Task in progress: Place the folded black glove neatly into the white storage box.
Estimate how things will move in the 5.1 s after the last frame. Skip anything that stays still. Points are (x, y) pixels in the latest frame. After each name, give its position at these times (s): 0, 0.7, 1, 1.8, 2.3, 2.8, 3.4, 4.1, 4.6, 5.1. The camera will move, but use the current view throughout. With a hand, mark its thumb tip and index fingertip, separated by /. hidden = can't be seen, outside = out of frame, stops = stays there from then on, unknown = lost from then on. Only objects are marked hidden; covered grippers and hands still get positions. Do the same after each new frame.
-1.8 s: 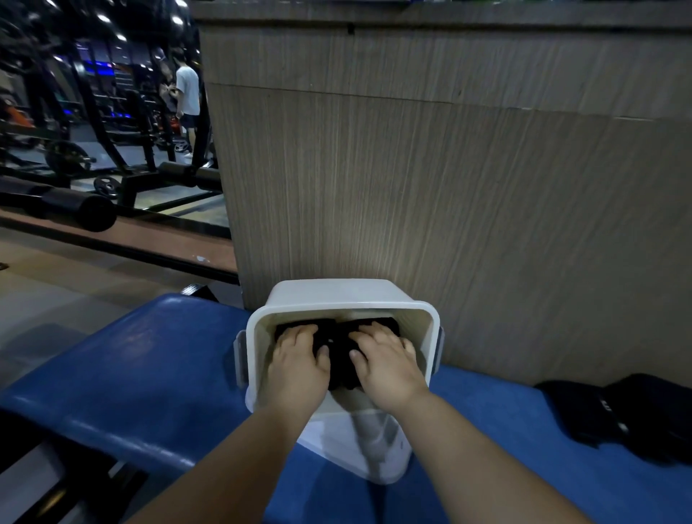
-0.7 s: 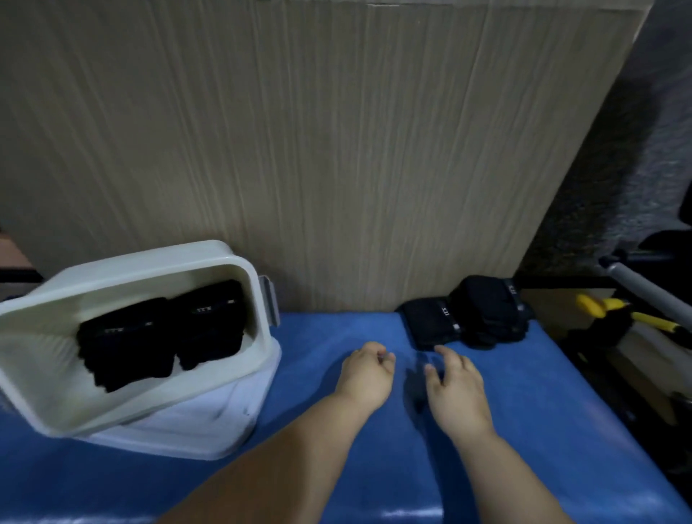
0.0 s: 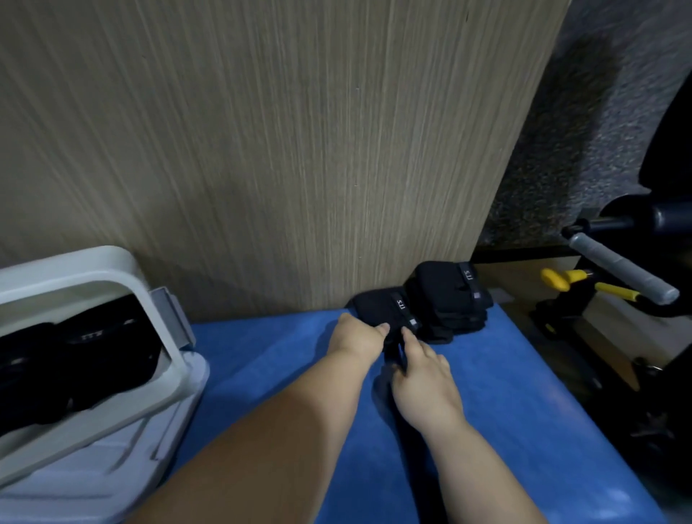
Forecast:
folded black glove: (384, 311) (335, 376) (289, 416) (118, 420) (34, 370) (55, 332) (76, 327) (108, 331) (90, 328) (94, 320)
left hand: (383, 321)/(346, 317) (308, 385)/(314, 369) (252, 423)/(275, 393) (45, 429)/(55, 406) outside outside (37, 336)/(19, 314) (59, 346)/(53, 311) (35, 344)/(25, 304) (42, 359)/(33, 334)
right hand: (398, 359)/(407, 322) (356, 352)/(372, 334) (304, 383)/(313, 354) (127, 402)/(150, 384) (60, 340)/(81, 354) (33, 340)/(68, 303) (61, 328)/(78, 286) (91, 340)/(110, 302) (70, 336)/(85, 291) (90, 336)/(102, 321)

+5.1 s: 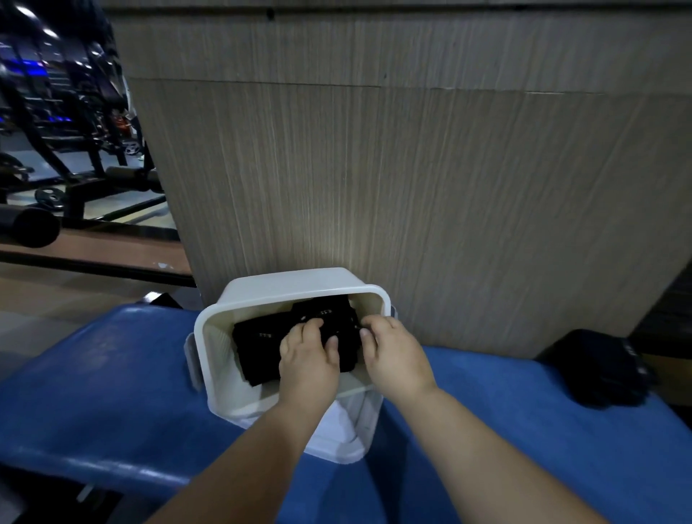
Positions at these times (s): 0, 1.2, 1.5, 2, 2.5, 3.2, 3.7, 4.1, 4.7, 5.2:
folded black glove: (602, 360) (602, 360) (598, 357) (595, 355) (590, 329) (450, 380) (345, 376) (298, 341) (277, 333) (281, 336)
left hand: (330, 334)/(318, 317) (583, 366)/(572, 372) (598, 358)/(580, 362) (609, 359)/(594, 362) (602, 325)/(582, 321) (439, 372)/(448, 359) (323, 362)/(316, 355) (284, 340)/(251, 320) (256, 331)/(245, 306) (265, 334)/(251, 301)
right hand: (365, 326)/(361, 319) (636, 378)/(640, 378) (637, 371)/(653, 362) (625, 369)/(643, 359) (644, 331)/(671, 319) (470, 361)/(463, 347) (362, 361)/(380, 351) (315, 320)/(330, 330) (280, 321)/(279, 303) (283, 330)/(286, 310)

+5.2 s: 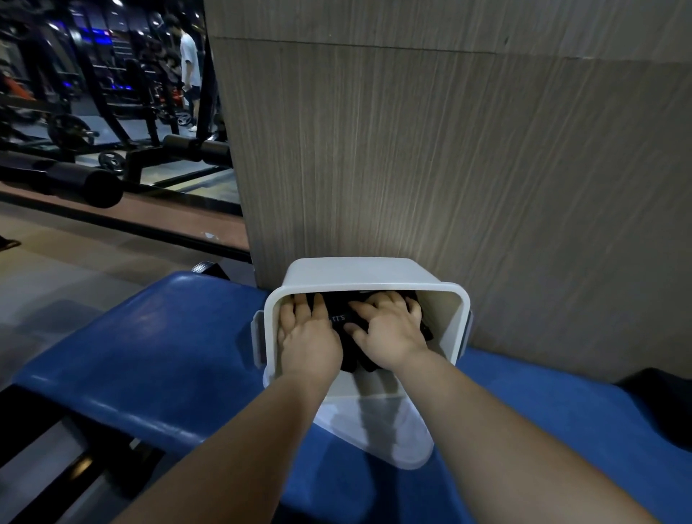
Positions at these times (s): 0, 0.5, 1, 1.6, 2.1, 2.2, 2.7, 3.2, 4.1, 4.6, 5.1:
folded black glove: (335, 323) (331, 321) (327, 323) (330, 318) (320, 315) stops
folded black glove: (665, 402) (665, 402) (665, 402) (665, 402) (665, 402) (665, 402) (665, 402) (690, 407) outside (647, 390) (508, 395)
left hand: (327, 321)/(315, 284) (346, 316)/(343, 288) (346, 326)/(346, 300) (358, 318)/(348, 290) (438, 350)/(429, 354) (463, 360)/(452, 368) (590, 403)/(572, 417) (667, 417)/(649, 427) outside (638, 373)/(644, 366) (492, 374)/(508, 366)
right hand: (347, 319)/(349, 297) (361, 322)/(367, 291) (371, 323)/(379, 294) (385, 310)/(389, 288) (471, 348)/(463, 343) (498, 358)/(488, 353) (631, 413)/(619, 408) outside outside outside (543, 379)/(514, 358)

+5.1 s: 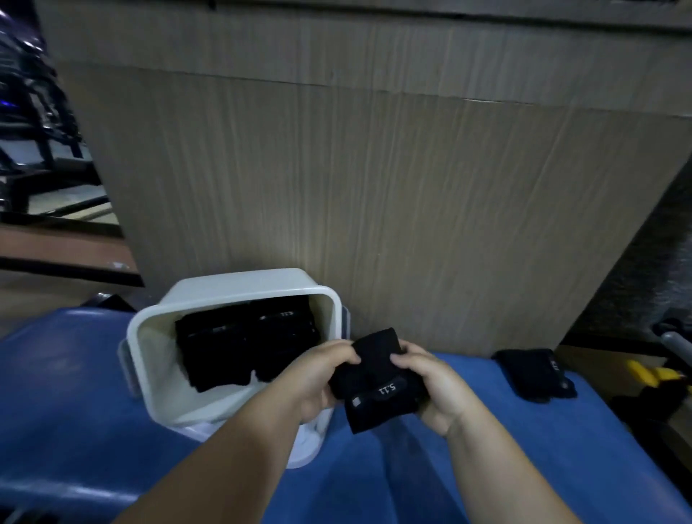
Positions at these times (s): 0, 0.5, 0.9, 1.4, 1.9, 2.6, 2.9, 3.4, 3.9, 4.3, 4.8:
folded black glove: (377, 380) (299, 371) (252, 345) (226, 330) (219, 331) (219, 335) (217, 333) (205, 326) stops
left hand: (356, 363)/(369, 353) (277, 351)/(272, 352) (220, 328)/(199, 316) (202, 327)/(196, 314) (195, 325)/(183, 314) (190, 325)/(185, 315) (192, 331)/(177, 314) (220, 358)/(198, 342) (385, 367)/(372, 355) (486, 383)/(470, 378) (512, 379)/(495, 372)
right hand: (387, 360)/(373, 346) (303, 355)/(295, 351) (267, 321)/(285, 317) (210, 315)/(224, 304) (218, 323)/(227, 299) (218, 326)/(233, 298) (216, 322)/(234, 300) (259, 337)/(265, 315) (420, 363)/(417, 351) (529, 387)/(529, 377) (558, 376)/(565, 366)

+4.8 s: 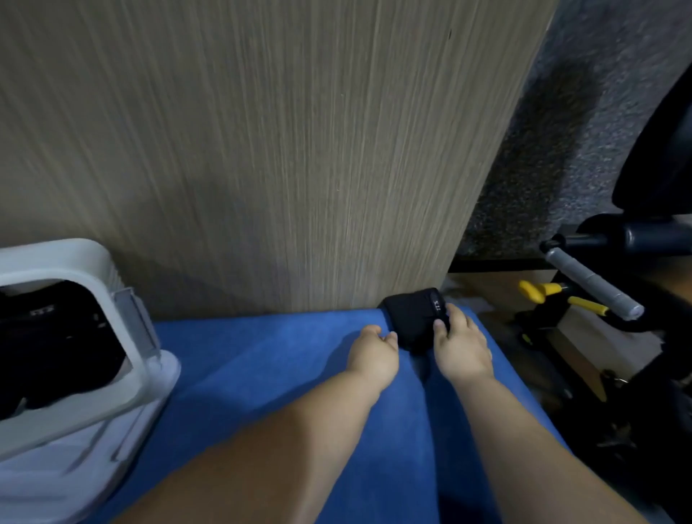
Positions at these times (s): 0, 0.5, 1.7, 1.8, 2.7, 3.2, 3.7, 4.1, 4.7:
folded black glove: (416, 317) (391, 325) (123, 402) (102, 396) (54, 334) (78, 319) (68, 311) (80, 306) (53, 308)
left hand: (390, 331)/(377, 325) (388, 329)/(376, 331) (4, 433)/(42, 397) outside/(17, 390) outside outside outside outside outside
right hand: (439, 319)/(449, 305) (408, 338)/(414, 322) (57, 396)/(75, 351) (25, 394)/(50, 353) (10, 336)/(5, 307) (39, 317)/(32, 292) outside/(35, 287) (30, 308)/(64, 293) (9, 320)/(44, 283)

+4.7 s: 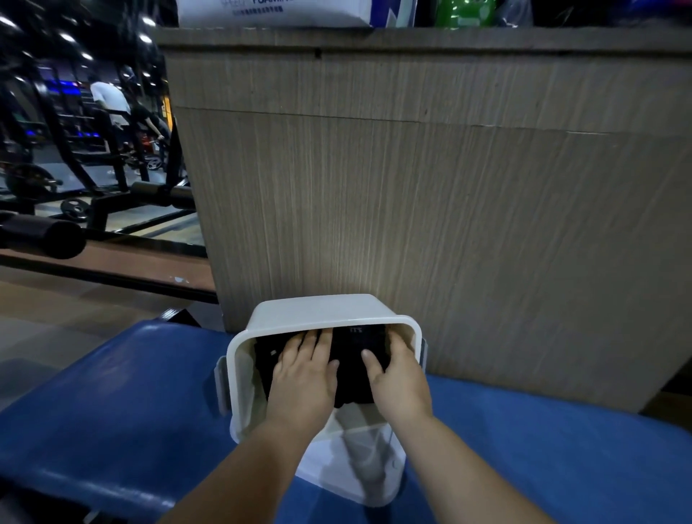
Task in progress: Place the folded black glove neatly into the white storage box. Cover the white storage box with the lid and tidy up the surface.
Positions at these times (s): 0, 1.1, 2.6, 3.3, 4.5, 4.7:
white storage box: (321, 367) (330, 372) (538, 425) (532, 424) (542, 419) (542, 419)
white lid with grey handle: (346, 459) (346, 459) (346, 459) (346, 459) (346, 459) (309, 430)
folded black glove: (360, 340) (546, 388) stops
left hand: (334, 355)/(325, 324) (235, 403)/(239, 414) (441, 374)/(439, 398) (439, 374)/(437, 377) (264, 410)/(250, 397) (260, 414)/(240, 399)
right hand: (368, 346)/(379, 325) (413, 384)/(416, 381) (688, 433)/(666, 431) (673, 415)/(673, 411) (371, 427)/(390, 407) (369, 429)/(405, 408)

